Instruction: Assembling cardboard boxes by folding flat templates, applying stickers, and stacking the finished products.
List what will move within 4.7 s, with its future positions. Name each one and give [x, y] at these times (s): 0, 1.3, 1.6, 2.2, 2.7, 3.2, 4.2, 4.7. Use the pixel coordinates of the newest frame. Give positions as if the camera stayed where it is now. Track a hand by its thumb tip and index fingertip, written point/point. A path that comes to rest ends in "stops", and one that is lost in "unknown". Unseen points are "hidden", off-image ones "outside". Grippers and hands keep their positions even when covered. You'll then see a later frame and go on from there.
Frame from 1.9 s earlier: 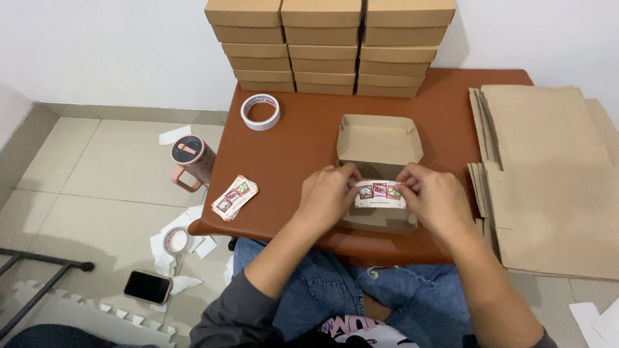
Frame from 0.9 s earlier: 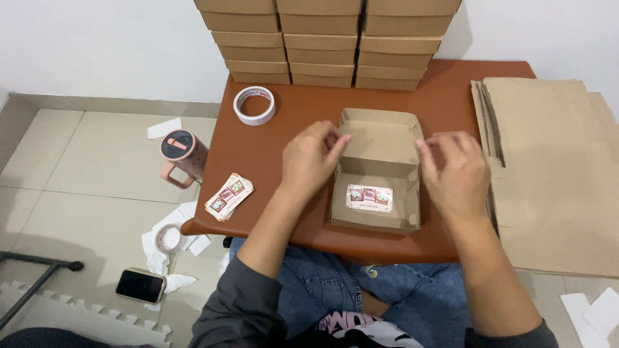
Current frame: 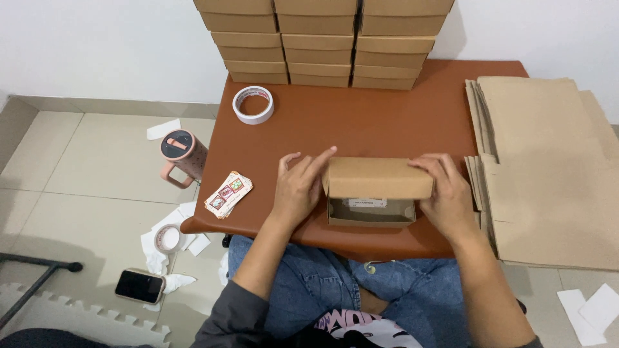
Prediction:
lidded brown cardboard box: [375, 189] [370, 190] [369, 188] [270, 24] outside outside stops
left hand: [317, 172]/[334, 149] [331, 223]/[332, 202] [335, 220]/[326, 198] [219, 45]/[200, 7] outside outside [390, 207]/[392, 178] [487, 260]/[505, 220]
right hand: [422, 181]/[412, 163] [410, 225]/[413, 207] [398, 232]/[412, 209] [311, 55]/[310, 25] outside outside [398, 218]/[397, 191] [500, 243]/[526, 229]

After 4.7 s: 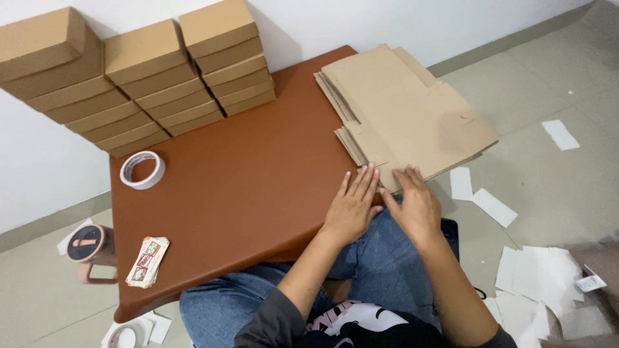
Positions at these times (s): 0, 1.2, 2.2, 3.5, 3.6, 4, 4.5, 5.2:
flat cardboard box template: [401, 114] [401, 114] [413, 122] [323, 172] [292, 189] [263, 207] [252, 208] [235, 180]
left hand: [381, 209]/[378, 173] [376, 209]/[375, 175] [374, 216]/[372, 173] [290, 244]/[248, 196] [287, 270]/[257, 225] [249, 287]/[240, 272] [239, 259]/[241, 261] [227, 232]/[222, 221]
right hand: [383, 192]/[396, 172] [386, 187]/[401, 171] [402, 149]/[393, 138] [311, 233]/[301, 225] [288, 252]/[274, 241] [305, 260]/[284, 235] [304, 231]/[295, 221] [307, 212]/[303, 182]

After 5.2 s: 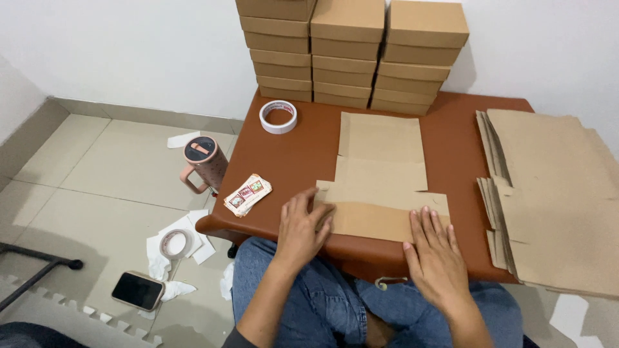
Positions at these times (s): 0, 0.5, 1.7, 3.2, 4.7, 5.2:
flat cardboard box template: [382, 182] [383, 184] [389, 203] [384, 210] [388, 242] [383, 204]
left hand: [329, 220]/[328, 208] [314, 215]/[317, 187] [321, 229]/[323, 230] [318, 217]/[318, 177] [337, 248]/[347, 243] [344, 209]/[336, 208]
right hand: [408, 244]/[418, 213] [313, 246]/[326, 206] [460, 254]/[464, 235] [388, 241]/[396, 209] [440, 259]/[426, 234] [425, 219]/[432, 217]

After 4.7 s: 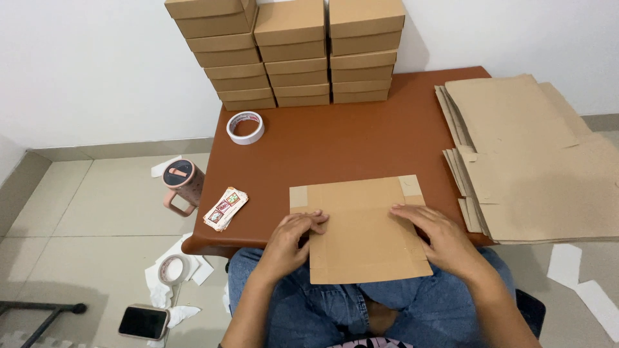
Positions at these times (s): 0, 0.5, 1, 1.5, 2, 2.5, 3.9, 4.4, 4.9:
flat cardboard box template: [363, 228] [356, 194] [354, 197] [358, 195] [357, 198] [360, 201] [347, 193] [333, 179] [333, 175]
left hand: [313, 242]/[320, 236] [318, 205]/[311, 205] [314, 206]/[312, 198] [309, 206]/[307, 196] [324, 192]/[324, 153] [327, 191]/[330, 175] [314, 163]/[310, 163] [268, 155]/[267, 157] [235, 183]/[237, 176]
right hand: [413, 236]/[395, 214] [397, 200]/[403, 197] [373, 209]/[379, 185] [326, 220]/[329, 192] [386, 187]/[380, 155] [389, 186]/[376, 164] [380, 205]/[376, 184] [321, 235]/[315, 212] [414, 220]/[403, 213]

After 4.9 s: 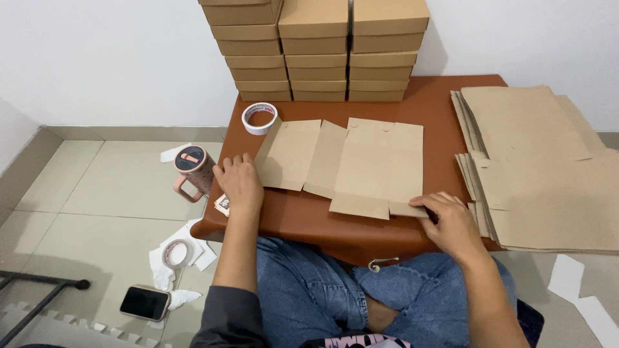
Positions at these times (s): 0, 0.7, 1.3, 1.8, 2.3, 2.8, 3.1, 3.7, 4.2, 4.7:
flat cardboard box template: [346, 166] [343, 165] [349, 167] [359, 161] [368, 163] stops
left hand: [247, 168]/[249, 162] [383, 209]/[393, 195] [355, 226]/[359, 203] [372, 190]/[381, 186] [368, 182]/[368, 166] [361, 177]/[351, 155] [341, 234]/[321, 206] [346, 234]/[326, 206] [345, 232]/[324, 194] [340, 216]/[325, 186]
right hand: [425, 217]/[414, 209] [428, 210]/[413, 195] [397, 220]/[389, 203] [414, 199]/[411, 201] [421, 194]/[415, 184] [363, 217]/[365, 187] stops

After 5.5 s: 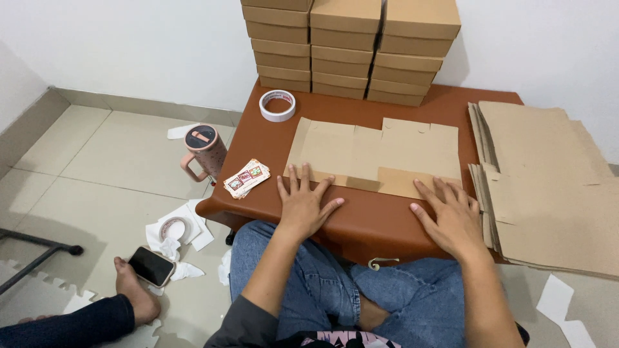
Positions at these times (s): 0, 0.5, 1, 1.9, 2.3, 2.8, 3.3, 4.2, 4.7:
flat cardboard box template: [377, 158] [377, 155] [376, 171] [366, 164] [365, 167] [364, 165] [365, 163] [359, 162] [359, 158]
left hand: [342, 200]/[331, 179] [363, 178]/[336, 160] [356, 174]/[334, 149] [354, 172]/[350, 154] [366, 181]/[353, 155] [367, 180]/[351, 154] [366, 180]/[350, 154] [366, 176]/[350, 153] [363, 172]/[348, 151]
right hand: [416, 205]/[417, 185] [412, 202]/[415, 182] [338, 242]/[342, 219] [374, 213]/[382, 193] [367, 189]/[378, 169] [372, 182]/[385, 159] [379, 163]/[387, 141] [373, 130]/[382, 121] [378, 99]/[387, 97]

